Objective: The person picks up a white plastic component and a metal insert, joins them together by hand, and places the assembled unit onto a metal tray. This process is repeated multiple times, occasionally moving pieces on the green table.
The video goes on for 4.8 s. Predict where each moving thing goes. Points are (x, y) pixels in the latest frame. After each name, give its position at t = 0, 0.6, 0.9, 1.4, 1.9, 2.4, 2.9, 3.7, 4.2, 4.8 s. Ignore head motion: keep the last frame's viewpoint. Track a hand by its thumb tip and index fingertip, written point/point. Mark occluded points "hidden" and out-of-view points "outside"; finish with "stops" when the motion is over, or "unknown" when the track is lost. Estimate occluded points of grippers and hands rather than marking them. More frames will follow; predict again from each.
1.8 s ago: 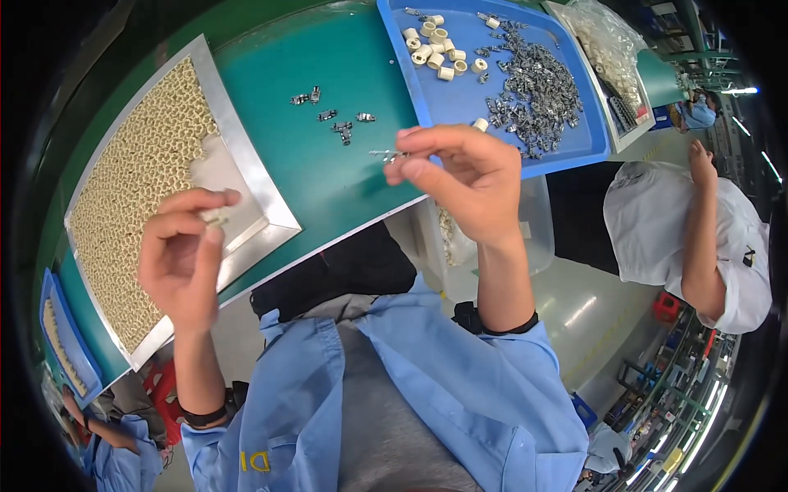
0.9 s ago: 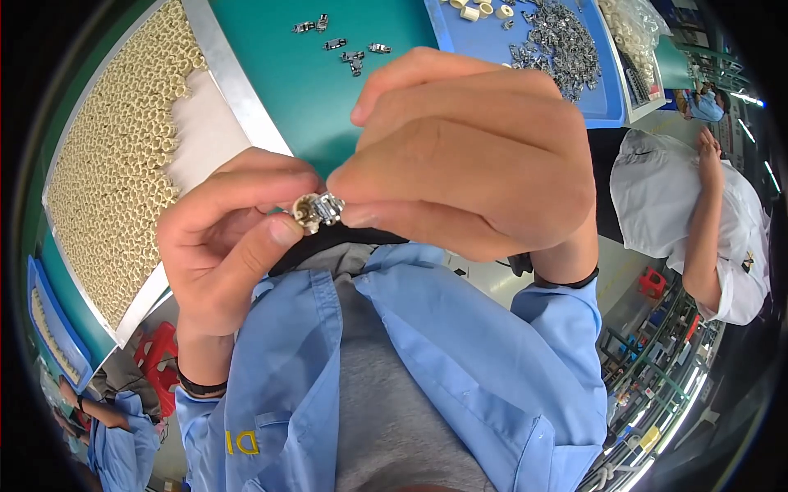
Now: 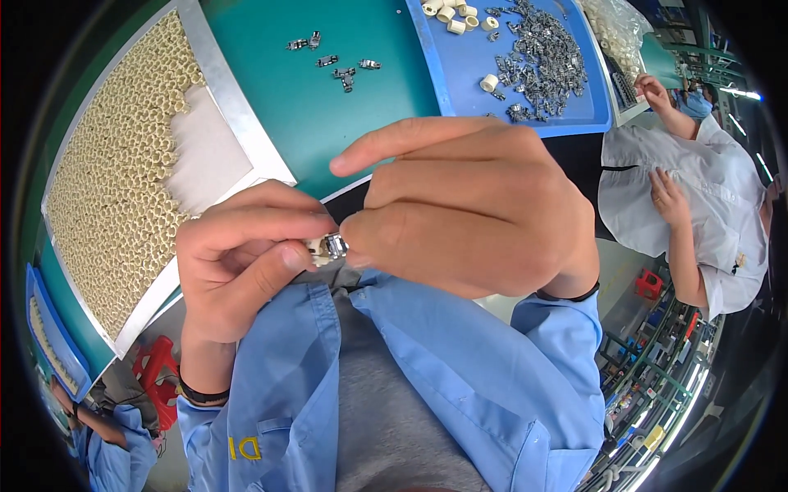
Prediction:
white slotted plastic core: (316, 251) (287, 187) (290, 184) (319, 178) (334, 181) (332, 212) (332, 197) hidden hidden hidden
small metal insert: (335, 246) (292, 189) (295, 183) (331, 174) (346, 176) (342, 210) hidden hidden hidden hidden
white plastic sleeve: (457, 27) (457, 27) (456, 27) (438, 47) (365, 168) (358, 209) (352, 192) outside outside hidden
left hand: (302, 258)/(324, 229) (272, 207)/(286, 167) (278, 197)/(289, 162) (306, 191)/(311, 149) (316, 197)/(321, 163) (316, 227)/(321, 196) (321, 220)/(326, 182) outside outside outside
right hand: (366, 250)/(371, 232) (378, 126)/(368, 87) (461, 35)/(455, 22) (447, 57)/(439, 34) (373, 190)/(365, 143) (359, 239)/(358, 184) (350, 217)/(345, 167) (534, 68)/(541, 55) (536, 68)/(538, 62) (548, 70)/(548, 65)

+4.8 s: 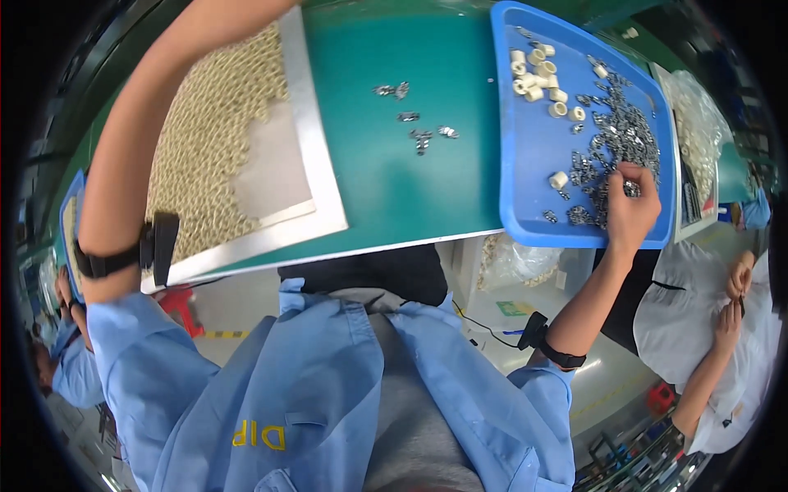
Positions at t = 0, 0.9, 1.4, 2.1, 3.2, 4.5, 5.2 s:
white slotted plastic core: hidden hidden (274, 168) (297, 253) (321, 234) (378, 265) hidden
small metal insert: (630, 188) hidden hidden (312, 253) (326, 233) hidden hidden
white plastic sleeve: (558, 180) (558, 180) (558, 180) (558, 180) (558, 180) (390, 269) (409, 223)
left hand: outside (264, 122)/(255, 114) (267, 180)/(266, 163) (283, 263)/(299, 231) (306, 238)/(331, 209) (367, 269)/(382, 247) (373, 233)/(390, 204)
right hand: (619, 171)/(621, 165) (408, 203)/(395, 186) (395, 209)/(384, 196) (331, 267)/(330, 248) (564, 185)/(562, 161) (388, 269)/(399, 267) (390, 228)/(404, 213)

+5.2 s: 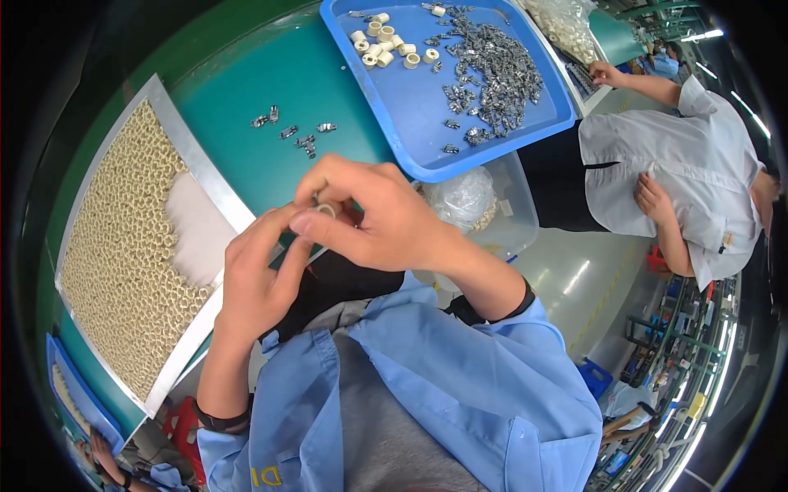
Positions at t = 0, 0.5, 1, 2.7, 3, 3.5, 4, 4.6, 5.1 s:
white plastic sleeve: (325, 212) (252, 42) outside hidden hidden hidden hidden hidden hidden
white slotted plastic core: hidden hidden hidden hidden (241, 257) (276, 281) (283, 290) (288, 287) (288, 299)
small metal insert: hidden hidden hidden (381, 124) (336, 197) (284, 275) (288, 284) (298, 282) (296, 293)
left hand: (302, 238)/(304, 207) (262, 56)/(263, 50) (303, 1)/outside (174, 255)/(170, 254) (237, 267)/(224, 254) (274, 298)/(265, 259) (283, 308)/(271, 267) (287, 313)/(275, 275) (288, 320)/(277, 284)
right hand: (308, 220)/(314, 203) (454, 89)/(459, 77) (438, 80)/(440, 69) (403, 131)/(396, 115) (356, 192)/(341, 181) (308, 263)/(290, 263) (313, 273)/(297, 275) (327, 275)/(315, 274) (323, 286)/(314, 287)

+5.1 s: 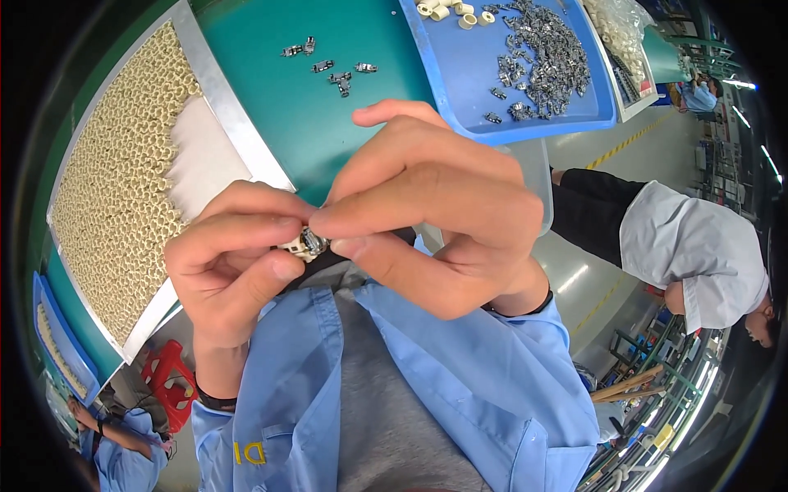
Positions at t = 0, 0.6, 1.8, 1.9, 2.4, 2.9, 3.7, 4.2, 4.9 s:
white slotted plastic core: (298, 246) (281, 216) (326, 184) (322, 184) (308, 213) (300, 180) hidden hidden hidden
small metal insert: (313, 240) (293, 220) (342, 177) (341, 175) hidden hidden hidden hidden hidden
white plastic sleeve: (486, 17) (486, 17) (383, 118) (366, 134) (339, 208) (316, 178) outside outside outside
left hand: (294, 272)/(288, 226) (269, 245)/(267, 187) (319, 207)/(318, 160) (314, 208)/(310, 161) (297, 233)/(295, 192) (294, 199)/(295, 159) outside outside outside
right hand: (347, 235)/(340, 234) (332, 231)/(297, 203) (397, 116)/(385, 103) (377, 144)/(362, 127) (340, 231)/(321, 197) (320, 197)/(312, 160) (525, 73)/(533, 61) (518, 81)/(521, 70) (507, 79)/(505, 67)

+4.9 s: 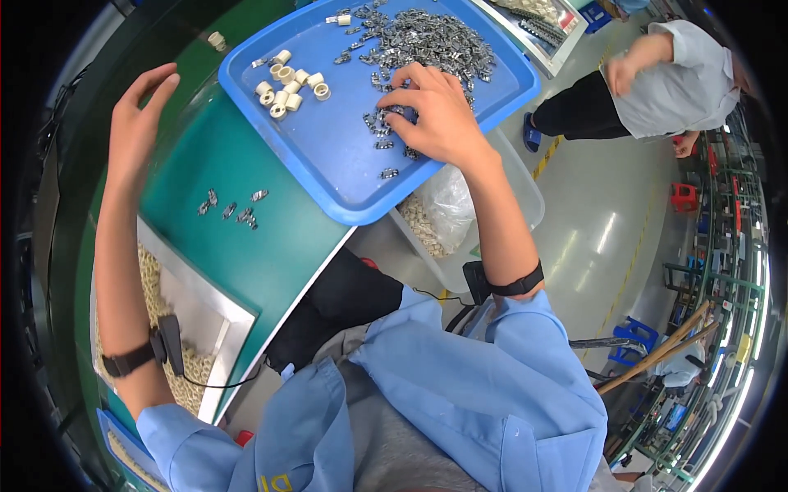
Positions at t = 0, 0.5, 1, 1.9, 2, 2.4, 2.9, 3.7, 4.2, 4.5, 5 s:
white slotted plastic core: hidden hidden hidden hidden hidden (193, 343) (206, 368) (214, 373) (221, 371) (219, 355) (218, 329)
small metal insert: hidden hidden hidden (294, 187) (273, 206) (230, 311) (209, 372) (211, 378) (216, 375) (217, 356) (220, 328)
left hand: (175, 75)/(175, 67) (144, 307)/(140, 283) (180, 322)/(173, 306) (180, 324)/(170, 326) (176, 323)/(168, 324) (197, 348)/(183, 339) (202, 379)/(198, 352) (206, 384)/(211, 354) (217, 382)/(216, 354) (223, 373)/(216, 347) (213, 341)/(212, 310)
right hand: (400, 117)/(393, 105) (382, 103)/(381, 99) (386, 78)/(382, 68) (310, 184)/(295, 173) (291, 201)/(275, 192) (230, 297)/(227, 291) (210, 367)/(211, 356) (217, 374)/(217, 365) (223, 370)/(228, 362) (225, 359)/(223, 354) (337, 85)/(339, 69)

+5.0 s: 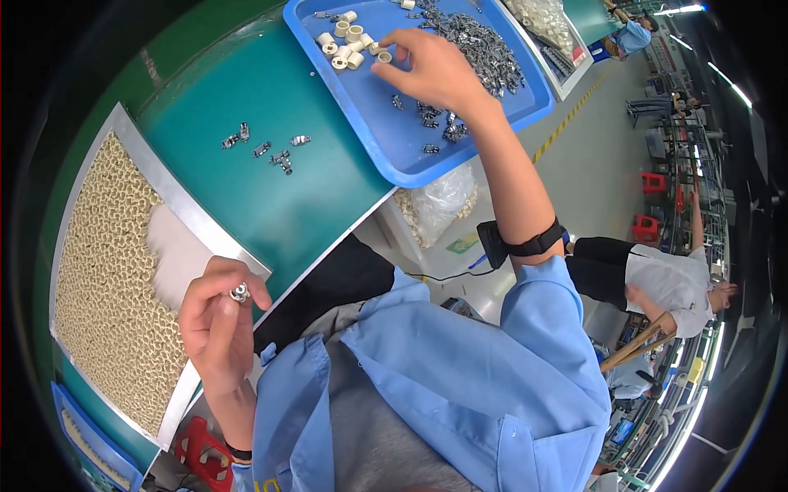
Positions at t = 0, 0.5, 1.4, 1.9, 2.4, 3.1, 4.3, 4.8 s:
white slotted plastic core: (239, 293) (256, 270) (303, 327) (284, 298) hidden hidden hidden hidden
small metal insert: (241, 292) (262, 267) hidden hidden hidden hidden hidden hidden
white plastic sleeve: (384, 58) (371, 108) (331, 316) (294, 300) (272, 145) (221, 20) (255, 3) (255, 3)
left hand: (230, 308)/(233, 268) (255, 284)/(251, 248) (290, 332)/(298, 296) (293, 306)/(290, 264) (257, 163)/(263, 136) (215, 30)/(216, 30) (105, 225)/(101, 206) (178, 239)/(175, 234)
right hand: (387, 59)/(389, 46) (379, 115)/(370, 90) (339, 343)/(330, 352) (321, 306)/(311, 307) (390, 119)/(394, 79) (429, 102)/(432, 97) (461, 86)/(459, 75) (476, 77)/(473, 62)

